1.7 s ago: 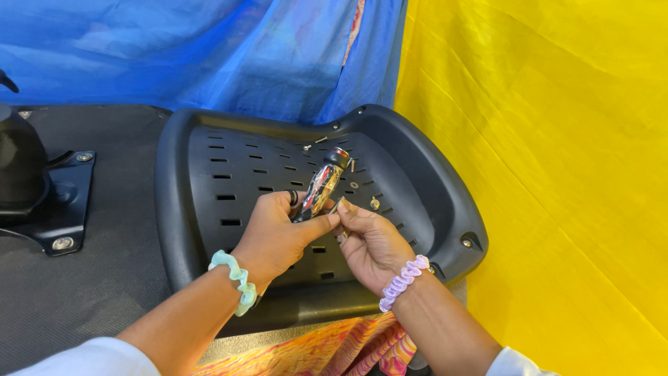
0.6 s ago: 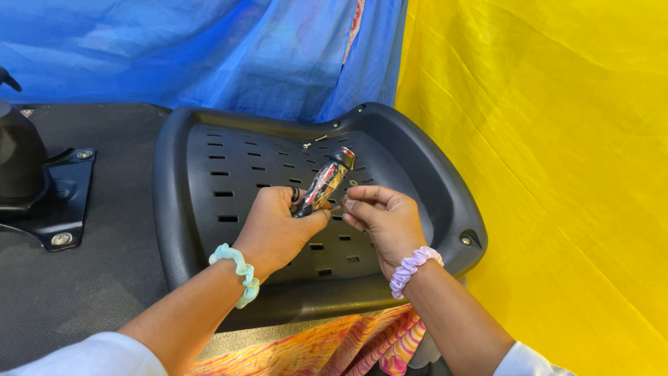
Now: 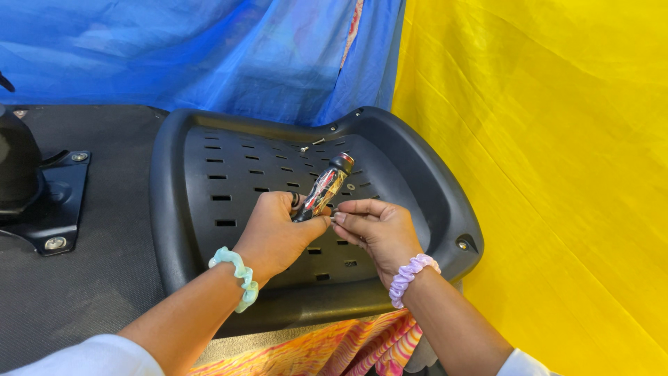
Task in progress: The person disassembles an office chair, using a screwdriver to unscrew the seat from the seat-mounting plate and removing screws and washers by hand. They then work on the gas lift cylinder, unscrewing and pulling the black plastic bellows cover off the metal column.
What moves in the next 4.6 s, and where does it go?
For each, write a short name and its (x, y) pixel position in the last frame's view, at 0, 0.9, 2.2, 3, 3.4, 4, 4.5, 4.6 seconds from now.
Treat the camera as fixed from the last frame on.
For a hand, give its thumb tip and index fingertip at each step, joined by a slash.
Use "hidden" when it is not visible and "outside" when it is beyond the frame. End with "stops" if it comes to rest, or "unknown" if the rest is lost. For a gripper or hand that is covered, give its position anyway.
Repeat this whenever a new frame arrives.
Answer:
screwdriver with patterned handle: (318, 196) (316, 192) (300, 187) (210, 184) (67, 211) outside (116, 192) (149, 181)
brass screw with washer: (333, 212) (333, 212) hidden hidden hidden hidden outside outside
brass screw with washer: (373, 203) (373, 203) (365, 209) (239, 188) (107, 226) (39, 239) outside outside
left hand: (325, 221)/(325, 218) (331, 218)/(326, 213) (320, 204)/(313, 205) (245, 196)/(236, 198) (114, 229)/(112, 234) outside (123, 222)/(109, 217) (161, 211)/(140, 210)
right hand: (343, 215)/(340, 210) (339, 218)/(335, 208) (366, 212)/(362, 205) (254, 188)/(243, 182) (124, 228)/(117, 217) (86, 239)/(101, 226) (190, 188)/(189, 184) (242, 175)/(241, 173)

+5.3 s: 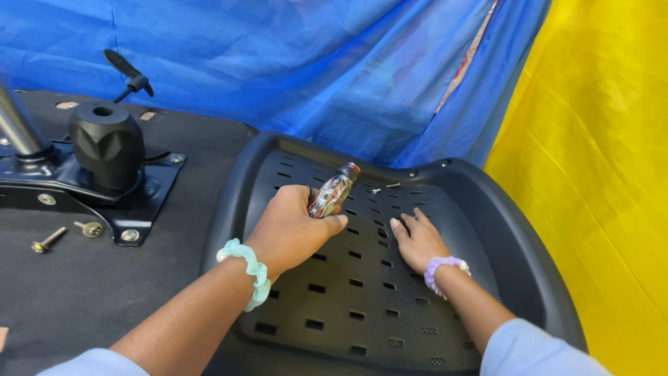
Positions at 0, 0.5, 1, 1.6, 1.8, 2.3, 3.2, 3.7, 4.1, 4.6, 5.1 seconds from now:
screwdriver with patterned handle: (328, 198) (347, 205) (346, 207) (354, 219) (355, 221) (366, 235) (347, 207) (348, 208) (353, 205) (352, 201) (359, 206)
brass screw: hidden hidden hidden (403, 254) (405, 254) (393, 245) (377, 236) (377, 236) (370, 233) (376, 225) (382, 219)
left hand: (344, 220)/(328, 223) (362, 225)/(349, 226) (360, 229)/(347, 231) (365, 241)/(346, 243) (366, 242)/(346, 245) (362, 263)/(360, 252) (374, 220)/(357, 238) (369, 223)/(363, 230) (367, 220)/(355, 232) (371, 211)/(355, 227) (375, 222)/(362, 233)
right hand: (395, 223)/(404, 215) (405, 246)/(395, 231) (400, 254)/(391, 244) (403, 259)/(401, 251) (403, 259)/(402, 248) (388, 252)/(387, 247) (380, 240)/(375, 230) (377, 242)/(379, 217) (373, 240)/(372, 229) (371, 238)/(376, 224) (375, 240)/(382, 234)

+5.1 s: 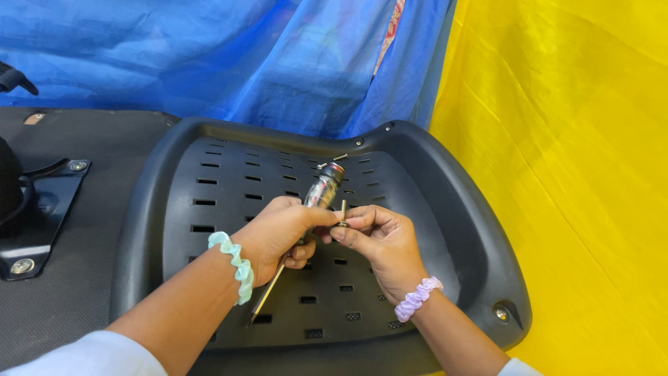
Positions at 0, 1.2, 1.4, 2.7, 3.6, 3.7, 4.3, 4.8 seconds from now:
screwdriver with patterned handle: (317, 200) (296, 194) (274, 193) (81, 170) (235, 180) (257, 184) (290, 199) (291, 200)
brass screw: (343, 213) (321, 211) (300, 202) hidden outside stops
flat metal washer: (342, 225) hidden hidden hidden hidden outside stops
left hand: (337, 216)/(324, 229) (311, 209)/(303, 222) (294, 205)/(286, 222) (94, 203)/(73, 191) (240, 204)/(231, 188) (259, 208)/(251, 196) (296, 216)/(281, 229) (305, 216)/(290, 215)
right hand: (339, 234)/(346, 227) (315, 221)/(314, 198) (302, 216)/(302, 203) (12, 312)/outside (230, 243)/(252, 202) (257, 240)/(279, 203) (340, 210)/(351, 190) (333, 175)/(347, 170)

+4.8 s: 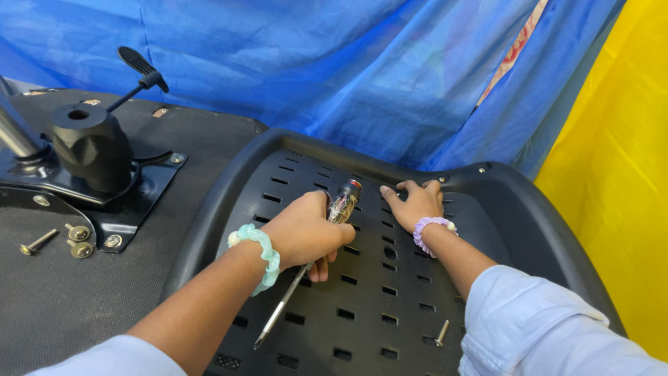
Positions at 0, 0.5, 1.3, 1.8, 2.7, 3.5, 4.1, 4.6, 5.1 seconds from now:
screwdriver with patterned handle: (336, 214) (337, 217) (346, 221) (341, 222) (350, 231) (350, 232) (347, 245) (363, 265) (298, 276)
brass screw: (441, 333) (441, 333) hidden hidden (424, 295) (409, 273) hidden hidden hidden
left hand: (348, 233)/(333, 230) (345, 238)/(332, 234) (352, 242)/(349, 230) (347, 243)/(341, 232) (350, 254)/(341, 238) (349, 254)/(339, 239) (353, 271)/(352, 266) (332, 194)/(336, 223) (264, 187)/(289, 207)
right hand: (386, 193)/(402, 189) (401, 197)/(403, 196) (411, 279)/(417, 267) (414, 274)/(432, 289) (421, 286)/(433, 291) (434, 256)/(413, 259) (343, 223)/(347, 243) (396, 213)/(387, 227) (258, 214)/(255, 221)

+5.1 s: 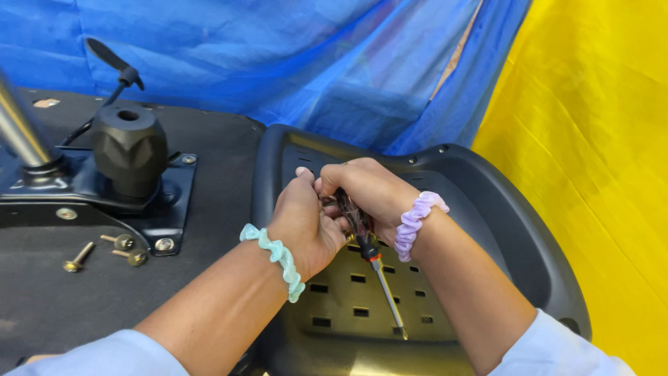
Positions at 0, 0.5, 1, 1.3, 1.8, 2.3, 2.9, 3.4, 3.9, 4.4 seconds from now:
screwdriver with patterned handle: (361, 232) (330, 251) (339, 292) (344, 326) (295, 360) (175, 354) (165, 320) (231, 220) (163, 109) (159, 114)
left hand: (303, 168)/(332, 183) (252, 166)/(297, 165) (283, 204)/(290, 206) (289, 234)/(297, 240) (204, 235)/(188, 257) (31, 241)/(50, 242) (32, 287)/(33, 249) (31, 221)/(33, 186) (112, 159)/(102, 120) (97, 137)/(108, 126)
right hand: (324, 186)/(318, 193) (267, 176)/(261, 190) (261, 201)/(260, 210) (270, 238)/(251, 228) (188, 264)/(214, 245) (87, 257)/(109, 254) (67, 208)/(102, 201) (121, 114)/(148, 114) (134, 125)/(147, 109) (123, 124)/(137, 115)

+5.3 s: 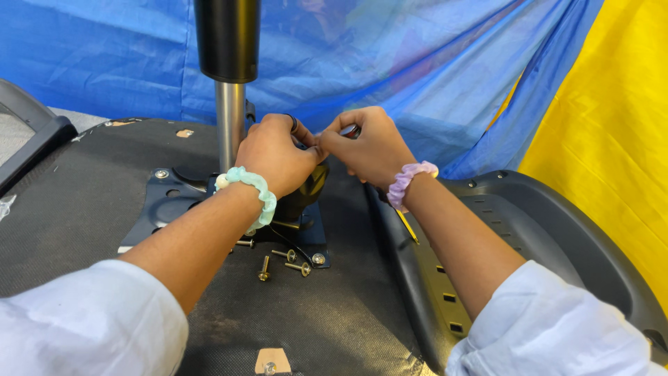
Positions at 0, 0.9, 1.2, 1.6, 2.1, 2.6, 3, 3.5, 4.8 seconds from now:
screwdriver with patterned handle: (395, 205) (394, 74) (388, 71) (372, 58) (355, 55) (350, 48) (360, 49) (382, 59) (365, 44)
left hand: (327, 149)/(306, 150) (318, 153)/(320, 153) (320, 154)/(318, 154) (331, 155)/(317, 155) (330, 158)/(308, 157) (328, 150)/(308, 147) (329, 153)/(307, 148) (321, 156)/(303, 154) (327, 153)/(312, 146)
right hand: (319, 135)/(328, 149) outside outside outside outside outside outside (393, 6)/outside (374, 18)/outside

